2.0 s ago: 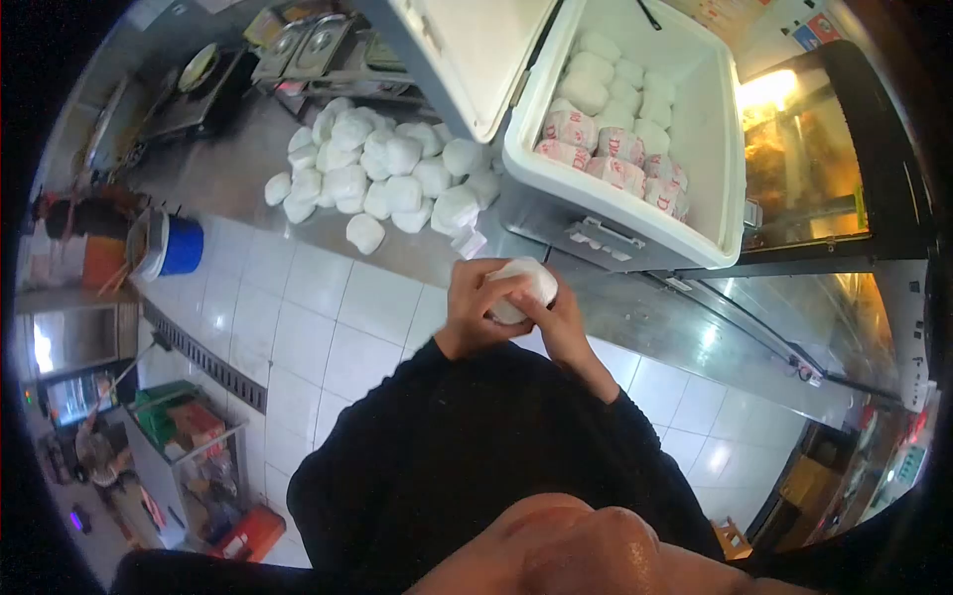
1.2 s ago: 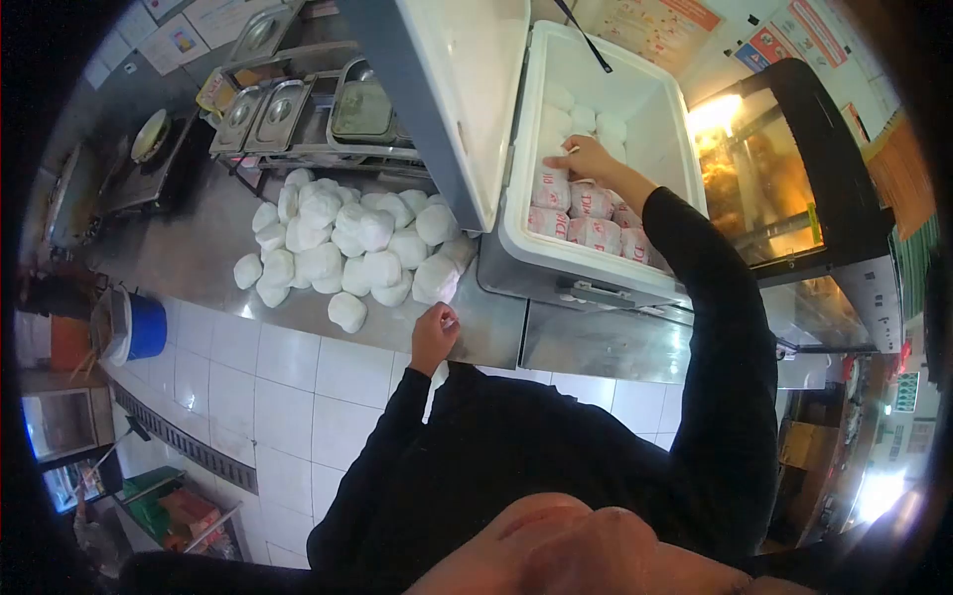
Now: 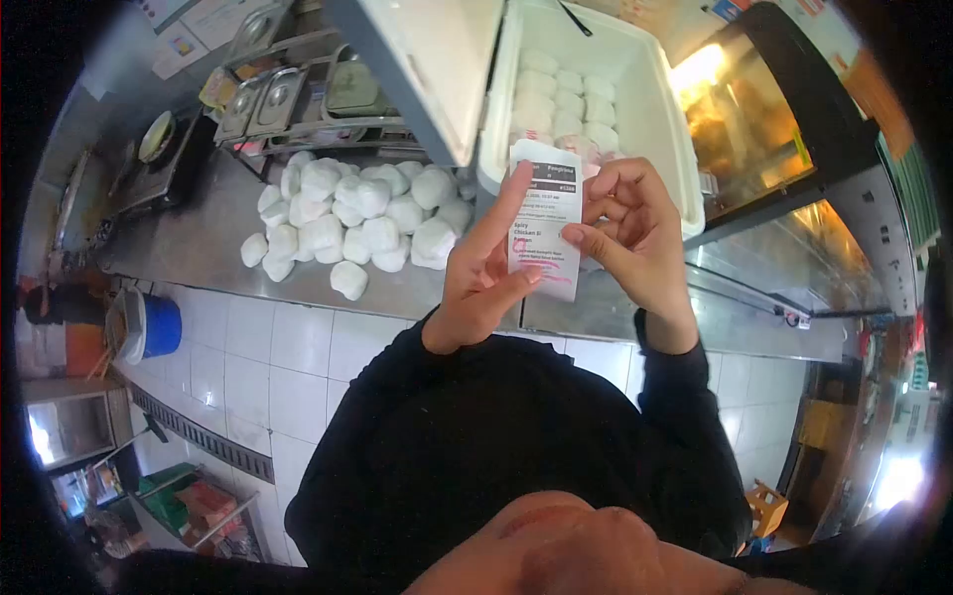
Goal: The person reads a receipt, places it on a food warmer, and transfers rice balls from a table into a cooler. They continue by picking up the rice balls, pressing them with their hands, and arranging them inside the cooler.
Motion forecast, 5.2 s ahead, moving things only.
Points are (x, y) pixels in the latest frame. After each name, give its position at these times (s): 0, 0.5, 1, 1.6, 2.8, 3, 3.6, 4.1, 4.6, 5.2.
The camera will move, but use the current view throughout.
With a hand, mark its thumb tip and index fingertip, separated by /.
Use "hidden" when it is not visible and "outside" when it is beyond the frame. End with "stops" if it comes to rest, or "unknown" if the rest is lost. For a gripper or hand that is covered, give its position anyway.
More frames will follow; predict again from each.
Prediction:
printed paper receipt: (545, 220) (693, 302) (904, 293) (904, 276) hidden hidden hidden hidden hidden hidden
white wrapped rice ball: (348, 280) (348, 280) (348, 280) (348, 280) (347, 278) (351, 270) (541, 220) (578, 65) (562, 70) (569, 70)
white wrapped rice ball: hidden hidden hidden hidden hidden hidden (369, 232) (354, 235) (367, 240) (521, 50)
left hand: (537, 264)/(523, 167) (694, 353)/(700, 262) (757, 386)/(758, 327) (751, 360)/(733, 317) (366, 279)/(327, 279) (365, 270)/(332, 260) (489, 257)/(435, 226) (402, 215)/(363, 210) (389, 228)/(350, 219) (615, 141)/(491, 55)
right hand: (572, 229)/(587, 187) (717, 303)/(721, 276) (917, 303)/(920, 288) (916, 282)/(915, 277) (858, 366)/(857, 361) (725, 351)/(722, 345) (557, 213)/(560, 167) (572, 51)/(581, 51) (563, 60)/(570, 62) (561, 103)/(518, 49)

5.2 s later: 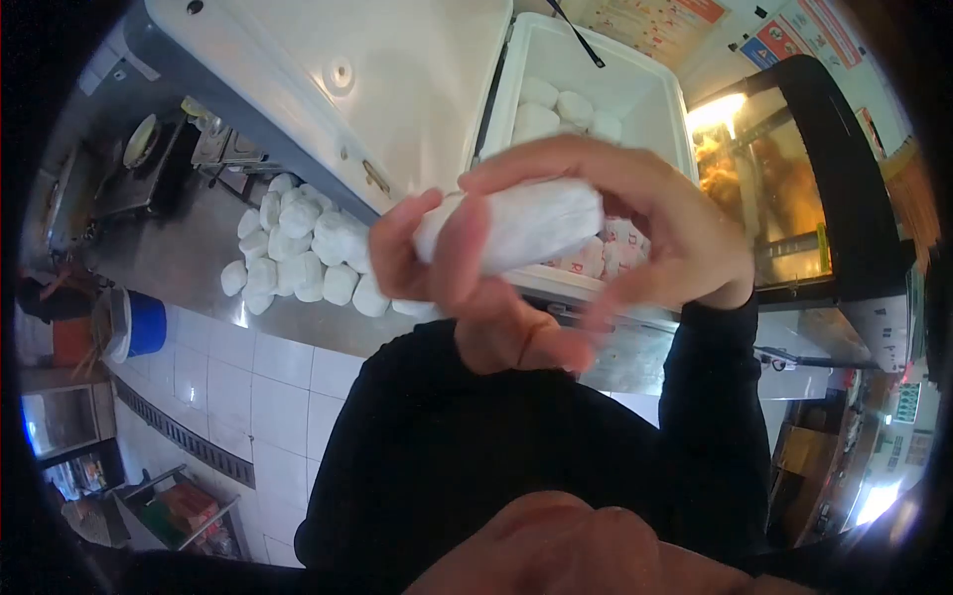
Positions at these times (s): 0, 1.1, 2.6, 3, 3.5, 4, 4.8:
white wrapped rice ball: (514, 223) (577, 135) stops
white wrapped rice ball: hidden (393, 227) (570, 162) stops
white wrapped rice ball: hidden hidden (346, 237) (356, 230) (350, 249) (615, 254) (584, 192)
white wrapped rice ball: hidden hidden (324, 227) (329, 225) (323, 241) (543, 310) (541, 244)
left hand: (621, 336)/(469, 207) (428, 242)/(412, 219) (372, 234)/(337, 216) (367, 231)/(341, 218) (344, 238)/(316, 238) (599, 323)/(541, 262) (570, 262)/(530, 209)
right hand: (563, 262)/(515, 162) (575, 109)/(593, 108) (577, 139)/(587, 145) (598, 109)/(608, 113) (604, 124)/(609, 129) (592, 270)/(557, 196) (574, 172)/(586, 164)

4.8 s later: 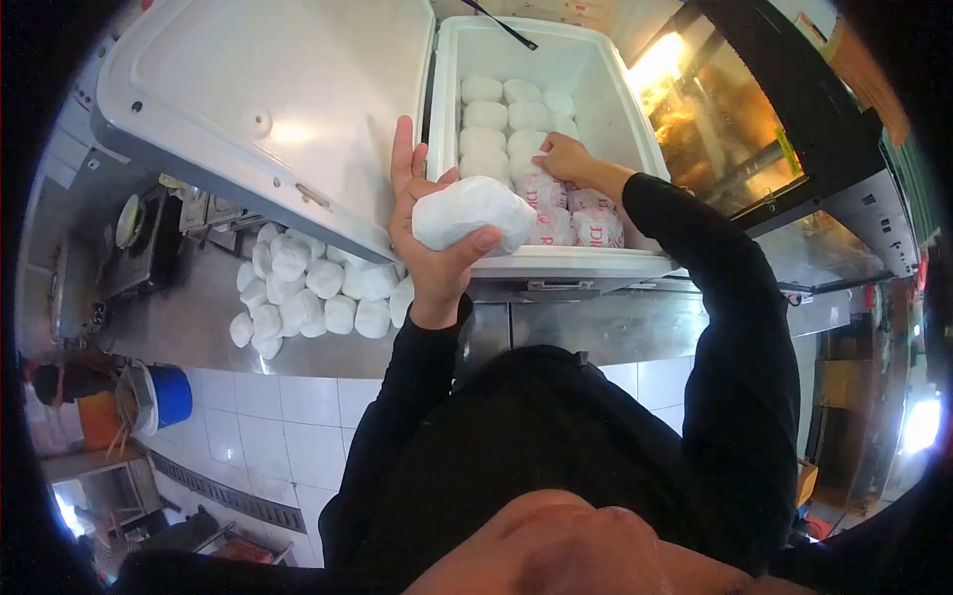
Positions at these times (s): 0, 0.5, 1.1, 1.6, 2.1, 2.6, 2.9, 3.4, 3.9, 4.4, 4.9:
white wrapped rice ball: (472, 216) (475, 211) (503, 79) (560, 91) (554, 93) (543, 94) (526, 95) (526, 95) hidden hidden hidden
white wrapped rice ball: hidden hidden hidden hidden (284, 258) (294, 255) (293, 319) (529, 189) (557, 110) hidden hidden
white wrapped rice ball: hidden hidden hidden hidden (258, 262) (273, 263) (288, 263) (381, 266) (406, 310) (445, 129) (570, 138)
left hand: (501, 224)/(459, 189) (497, 214)/(460, 185) (470, 185)/(396, 121) (293, 348)/(304, 329) (302, 256)/(258, 258) (305, 246)/(276, 255) (300, 296)/(253, 316) (397, 388)/(355, 284) (382, 386)/(373, 333) (463, 210)/(405, 123) (293, 369)/(281, 351)
right hand: (531, 154)/(542, 144) (531, 128)/(539, 136) (518, 98)/(483, 48) (559, 82)/(555, 72) (546, 91)/(548, 80) (518, 96)/(493, 71) (508, 329)/(437, 260) (569, 219)/(525, 113) (559, 105)/(543, 104) (479, 165)/(416, 99) (580, 136)/(570, 117)

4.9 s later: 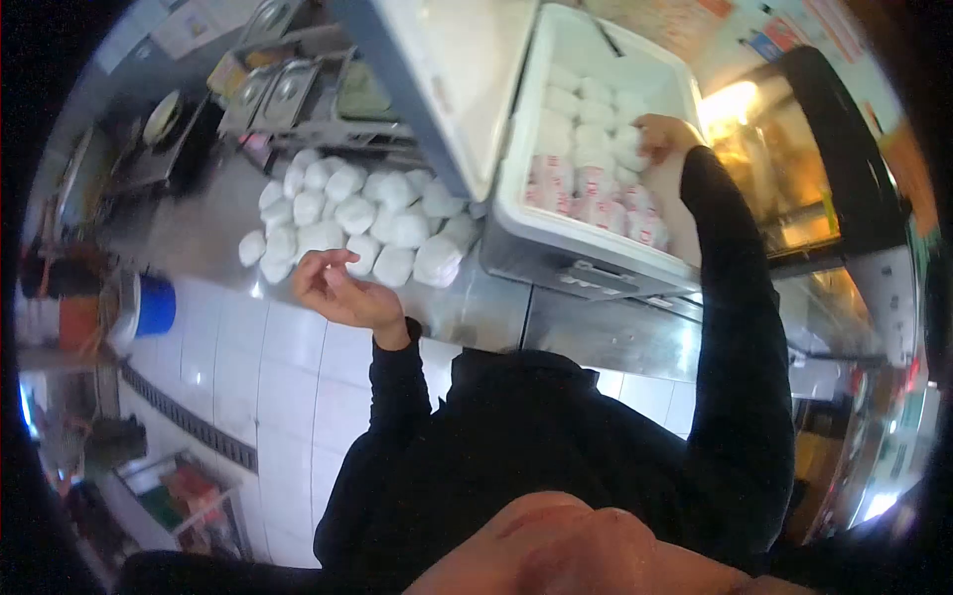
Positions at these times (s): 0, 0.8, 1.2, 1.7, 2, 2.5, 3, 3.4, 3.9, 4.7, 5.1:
white wrapped rice ball: (320, 241) (310, 244) (384, 265) (635, 129) (635, 163) (650, 167) (636, 172) (636, 172) hidden hidden hidden
white wrapped rice ball: hidden hidden hidden hidden hidden (357, 211) (400, 265) (703, 62) (570, 61) (562, 54) (562, 54)
white wrapped rice ball: hidden hidden hidden hidden hidden hidden hidden hidden hidden (349, 208) (546, 127)
left hand: (333, 279)/(323, 257) (355, 231)/(313, 223) (397, 251)/(343, 249) (346, 241)/(316, 238) (338, 215)/(319, 214) (386, 204)/(351, 187) (382, 253)/(346, 229) (340, 211)/(314, 187) (377, 197)/(356, 177) (391, 190)/(328, 181) (550, 214)/(440, 168)
right hand: (643, 147)/(636, 128) (607, 106)/(605, 91) (594, 234)/(582, 181) (638, 138)/(633, 109) (639, 165)/(626, 147) (643, 156)/(640, 152) (584, 358)/(560, 245) (701, 36)/(689, 44) (571, 46)/(577, 48) (591, 32)/(592, 31) (585, 151)/(559, 72)

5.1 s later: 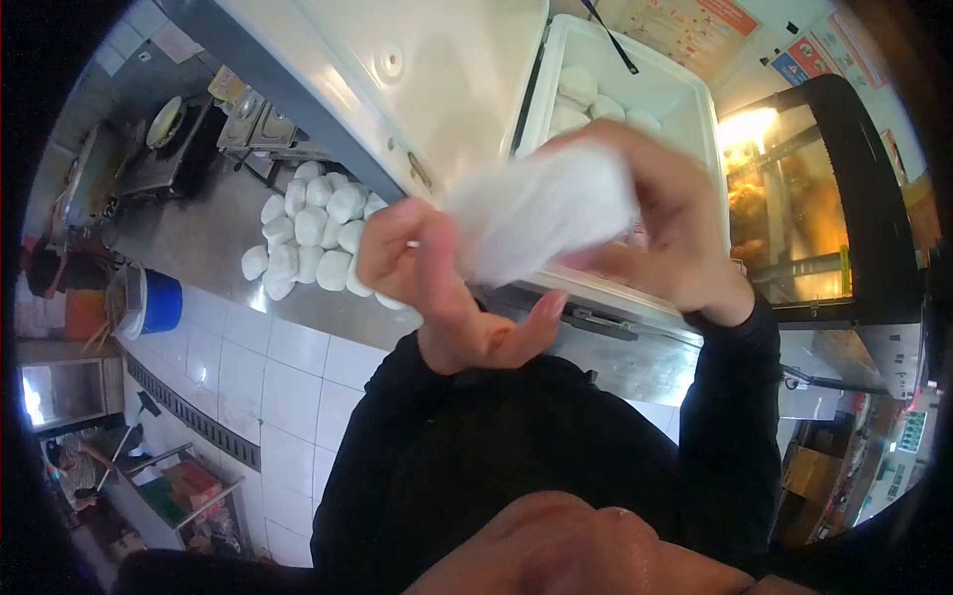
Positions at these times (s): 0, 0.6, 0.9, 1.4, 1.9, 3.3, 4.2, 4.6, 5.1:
white wrapped rice ball: (539, 213) (573, 118) (573, 122) (592, 151) (592, 151) hidden hidden hidden hidden
white wrapped rice ball: hidden hidden hidden hidden (547, 370) (588, 152) hidden hidden hidden
white wrapped rice ball: hidden hidden hidden hidden hidden (551, 318) (568, 166) (567, 167) (570, 156)
white wrapped rice ball: hidden hidden hidden hidden hidden hidden (428, 302) (446, 285) (462, 344)
white wrapped rice ball: hidden hidden hidden hidden hidden hidden (387, 307) (393, 289) (422, 332)
left hand: (536, 319)/(407, 301) (445, 266)/(427, 218) (446, 242)/(425, 203) (444, 236)/(428, 209) (541, 375)/(527, 306) (534, 396)/(439, 276) (296, 303)/(296, 287) (453, 296)/(441, 254) (483, 369)/(433, 292)
right hand: (583, 239)/(559, 140) (562, 101)/(584, 99) (562, 91)/(589, 88) (646, 114)/(646, 108) (530, 406)/(527, 313) (599, 141)/(584, 119) (566, 159)/(587, 169) (568, 158)/(603, 144) (574, 400)/(564, 310)

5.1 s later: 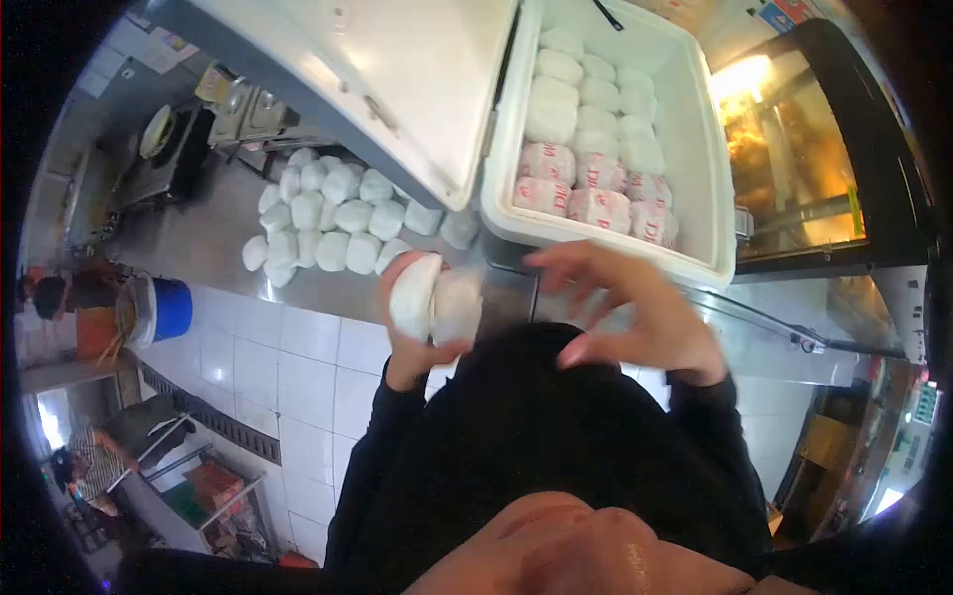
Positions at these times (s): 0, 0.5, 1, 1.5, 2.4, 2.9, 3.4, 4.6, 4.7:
white wrapped rice ball: (456, 305) (635, 90) (604, 61) (603, 56) hidden hidden hidden hidden hidden
white wrapped rice ball: (414, 296) (554, 155) (567, 162) (583, 141) (603, 88) (597, 91) (597, 91) hidden hidden
white wrapped rice ball: (363, 253) (363, 253) (363, 253) (363, 253) (363, 253) (363, 253) (410, 284) (654, 160) (652, 154)
white wrapped rice ball: (332, 251) (332, 251) (332, 251) (332, 251) (332, 251) (364, 249) (419, 302) hidden hidden
left hand: (477, 328)/(420, 251) (635, 175)/(533, 95) (626, 171)/(551, 94) (638, 161)/(572, 74) (371, 252)/(337, 255) (418, 273)/(378, 236) (437, 295)/(423, 262) (616, 152)/(652, 140) (613, 150)/(648, 135)
right hand: (570, 349)/(551, 251) (654, 59)/(628, 59) (604, 45)/(615, 43) (595, 35)/(610, 53) (596, 70)/(608, 54) (587, 33)/(593, 30) (555, 367)/(540, 297) (607, 96)/(621, 89) (605, 78)/(623, 76)

